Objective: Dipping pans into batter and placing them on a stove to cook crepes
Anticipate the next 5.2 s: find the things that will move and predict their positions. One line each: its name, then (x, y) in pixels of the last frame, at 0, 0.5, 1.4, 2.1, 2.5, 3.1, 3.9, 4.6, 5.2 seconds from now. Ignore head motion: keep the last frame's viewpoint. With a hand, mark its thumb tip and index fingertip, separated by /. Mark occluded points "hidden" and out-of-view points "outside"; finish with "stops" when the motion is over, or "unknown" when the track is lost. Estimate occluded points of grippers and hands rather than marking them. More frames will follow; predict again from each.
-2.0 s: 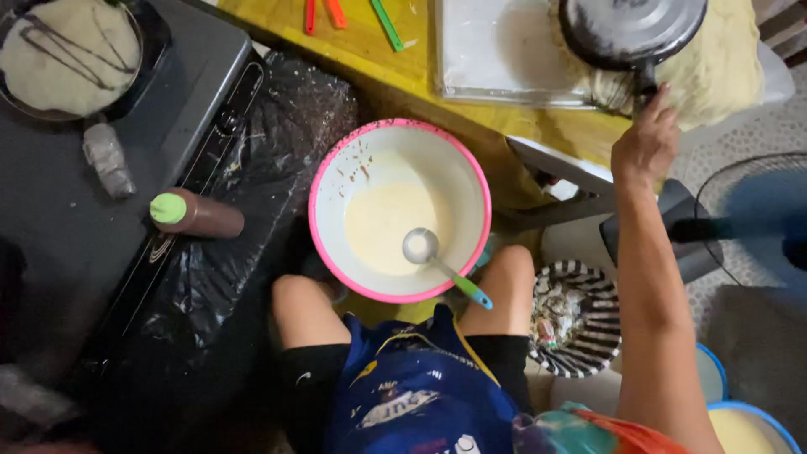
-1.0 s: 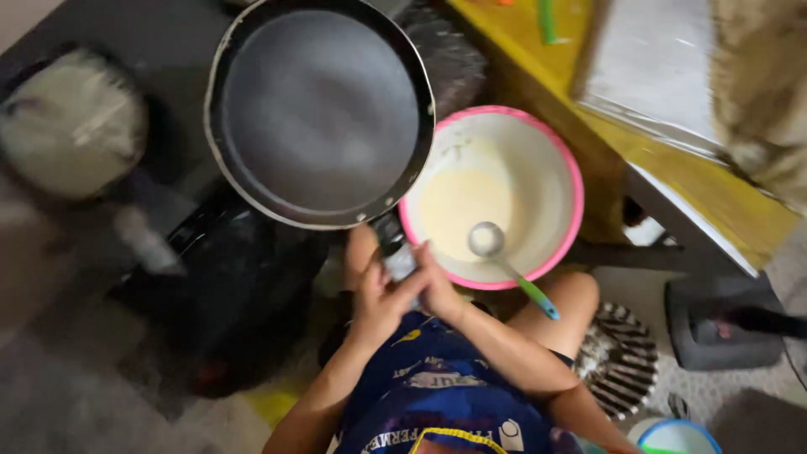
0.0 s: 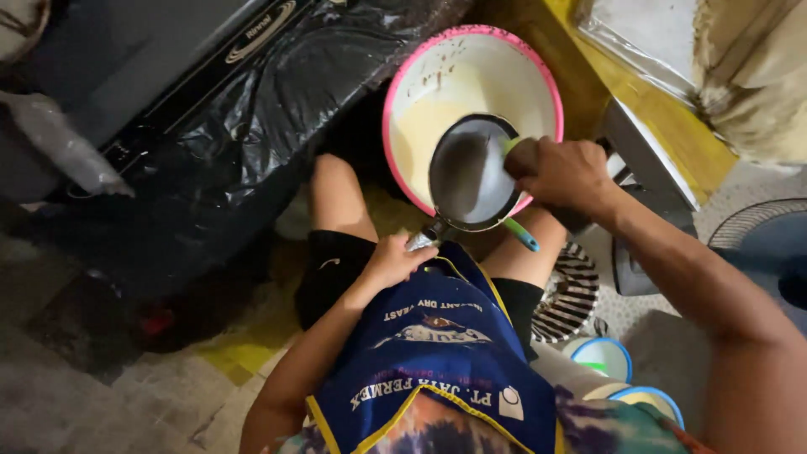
small frying pan with wrapped handle: (477, 172) (459, 133) (391, 122) (419, 128) (433, 123) (418, 98) (479, 148) (509, 147) (453, 121)
chocolate squeeze bottle with green cap: (545, 174) (555, 207) (283, 26) stops
metal ladle with green handle: (517, 232) (517, 232) (473, 193) (490, 187) (496, 160) (498, 101) (509, 141) (519, 129) (520, 158)
left hand: (435, 251)/(415, 257) (420, 237)/(406, 244) (363, 238)/(337, 252) (363, 206)/(337, 208) (387, 179)/(375, 196) (375, 176)/(381, 202) (430, 202)/(412, 216) (449, 229)/(439, 238) (410, 200)/(384, 200)
right hand: (506, 196)/(537, 166) (526, 203)/(548, 180) (497, 213)/(501, 212) (547, 220)/(544, 215) (560, 220)/(559, 190) (553, 182)/(561, 142) (543, 214)/(557, 190) (558, 214)/(571, 183) (542, 222)/(558, 203)

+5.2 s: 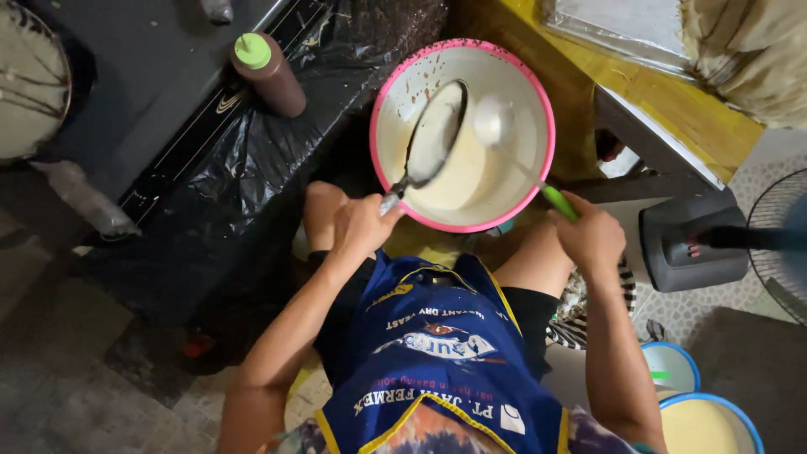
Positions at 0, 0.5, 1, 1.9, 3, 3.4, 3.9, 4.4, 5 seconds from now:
small frying pan with wrapped handle: (436, 132) (435, 131) (480, 145) (460, 145) outside outside stops
small frying pan with wrapped handle: (217, 10) (217, 10) (217, 10) (217, 10) outside (630, 14) outside outside (147, 187)
metal ladle with green handle: (521, 159) (506, 184) (498, 136) (486, 214) stops
crepe with chocolate stripes: hidden hidden hidden hidden outside (626, 18) (686, 20) (740, 21) (740, 21)
left hand: (405, 213)/(383, 216) (392, 212)/(368, 213) (420, 210)/(409, 221) (389, 212)/(382, 204) outside outside/(156, 11) (252, 191)/(237, 205) (537, 175)/(506, 121) (279, 297)/(262, 299)
right hand: (550, 220)/(565, 199) (537, 237)/(543, 214) (534, 224)/(546, 188) (511, 242)/(513, 237) outside (632, 155)/(612, 129) (727, 125)/(766, 98) (582, 125)/(566, 125) (266, 124)/(287, 60)

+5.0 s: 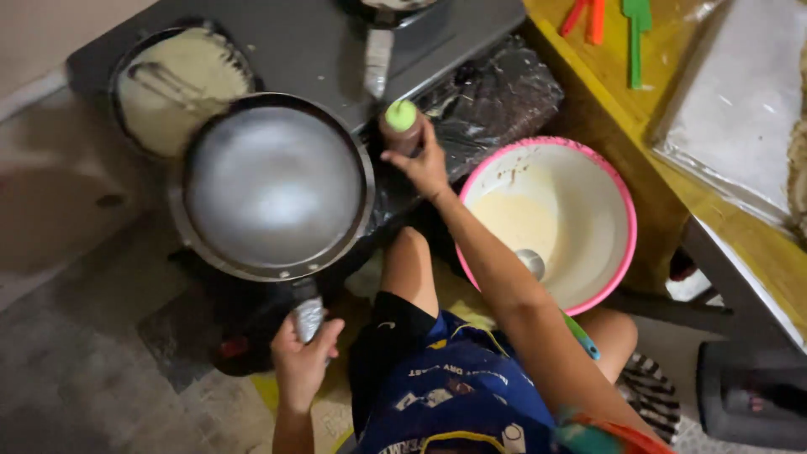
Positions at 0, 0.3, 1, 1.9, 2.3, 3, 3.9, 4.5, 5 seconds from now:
small frying pan with wrapped handle: (274, 187) (430, 208) (563, 267) (462, 190) (486, 218) (512, 209) (516, 179) (555, 242) (589, 250)
chocolate squeeze bottle with green cap: (402, 129) (575, 171) (642, 337) (408, 129) stops
metal ladle with green handle: (545, 282) (545, 282) (545, 282) (525, 263) (534, 271) (565, 257) (573, 223) (585, 239) (636, 240)
left hand: (343, 319)/(326, 314) (411, 314)/(399, 312) (497, 330)/(482, 330) (423, 312)/(404, 304) (432, 290)/(410, 293) (454, 247)/(439, 254) (482, 266)/(480, 275) (495, 282)/(477, 285) (508, 300)/(492, 304)
right hand: (381, 159)/(419, 112) (555, 175)/(581, 154) (605, 341)/(639, 328) (523, 271)/(530, 266) (566, 308)/(567, 303) (626, 326)/(632, 301) (627, 318)/(632, 282) (615, 319)/(632, 298) (657, 337)/(679, 314)

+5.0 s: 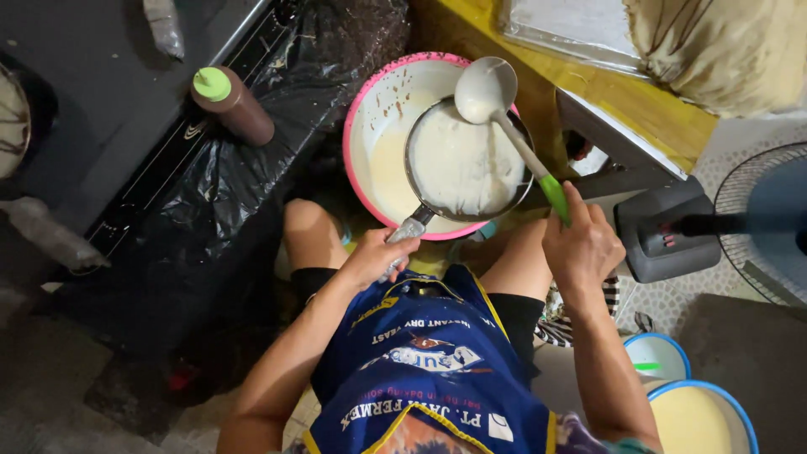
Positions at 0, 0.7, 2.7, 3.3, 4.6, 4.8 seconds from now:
small frying pan with wrapped handle: (469, 160) (428, 169) hidden hidden hidden hidden
small frying pan with wrapped handle: (13, 120) (13, 120) (737, 68) (719, 39) (692, 35) (713, 43)
metal ladle with green handle: (512, 134) (455, 220) (464, 223) stops
crepe with chocolate stripes: (11, 120) (11, 120) (11, 120) (11, 120) (674, 78) (669, 88)
left hand: (419, 238)/(409, 249) (357, 230)/(349, 215) (132, 287)/(102, 299) (243, 257)/(215, 261) (641, 80)/(648, 61) (644, 87)/(653, 65)
right hand: (556, 214)/(565, 184) (492, 240)/(487, 231) (645, 178)/(683, 151) (651, 150)/(694, 116) (682, 99)/(686, 94) (686, 105)/(696, 93)

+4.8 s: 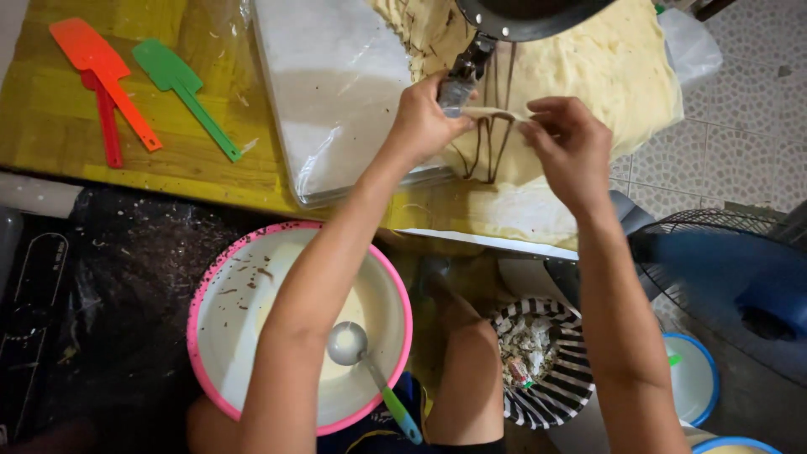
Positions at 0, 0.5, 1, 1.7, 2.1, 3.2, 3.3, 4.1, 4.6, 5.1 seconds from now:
small frying pan with wrapped handle: (532, 13) (483, 38) (73, 205) outside (334, 361) (251, 366) (200, 376) (219, 402) (256, 370) (267, 352)
chocolate squeeze bottle with green cap: (64, 433) (64, 433) (64, 433) (135, 369) (368, 346) (312, 431) (257, 394) outside stops
metal ladle with green handle: (372, 373) (372, 373) (372, 373) (372, 373) (372, 373) (372, 373) (372, 373) (409, 285) (393, 292) (354, 329)
crepe with chocolate stripes: (499, 116) (516, 25) stops
left hand: (475, 121)/(470, 94) (492, 72)/(478, 24) (246, 328)/(230, 331) outside (356, 452)/outside outside outside outside outside (273, 426)/(282, 440)
right hand: (528, 127)/(531, 109) (567, 81)/(572, 61) (433, 227)/(427, 228) (141, 383)/(140, 334) (392, 357)/(357, 300) (327, 418)/(314, 350) (274, 387)/(266, 304) (433, 310)/(446, 301) (434, 315)/(431, 303) (429, 383)/(405, 346)

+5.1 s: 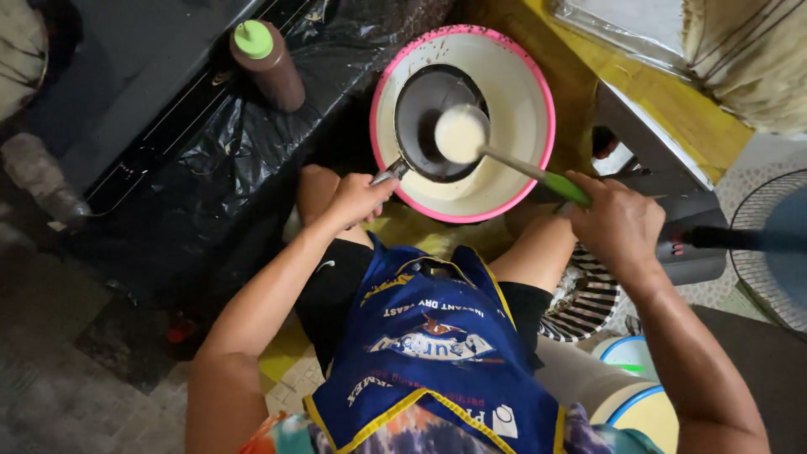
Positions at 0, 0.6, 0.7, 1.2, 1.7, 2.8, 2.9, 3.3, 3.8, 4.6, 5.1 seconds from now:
small frying pan with wrapped handle: (440, 122) (418, 97) (420, 100) (474, 93) (506, 142) (452, 130) (450, 127) (417, 137) outside outside outside
metal ladle with green handle: (504, 158) (495, 82) (487, 82) (491, 125) (541, 134) (491, 203) (481, 204) (484, 212) stops
crepe with chocolate stripes: hidden hidden hidden hidden hidden hidden hidden outside outside outside (803, 47)
left hand: (392, 183)/(382, 203) (380, 175)/(385, 201) (393, 190)/(399, 213) (432, 163)/(427, 190) (440, 222)/(423, 234) (390, 195)/(383, 198) (390, 198)/(381, 203) (399, 207)/(389, 218) outside (347, 77)/(388, 95) (441, 131)/(438, 121)
right hand: (578, 207)/(576, 173) (561, 154)/(561, 116) (557, 154)/(554, 117) (559, 200)/(559, 162) (585, 216)/(598, 185) (511, 222)/(524, 214) (493, 183)/(500, 167) outside outside (695, 188)/(758, 166) (743, 148)/outside

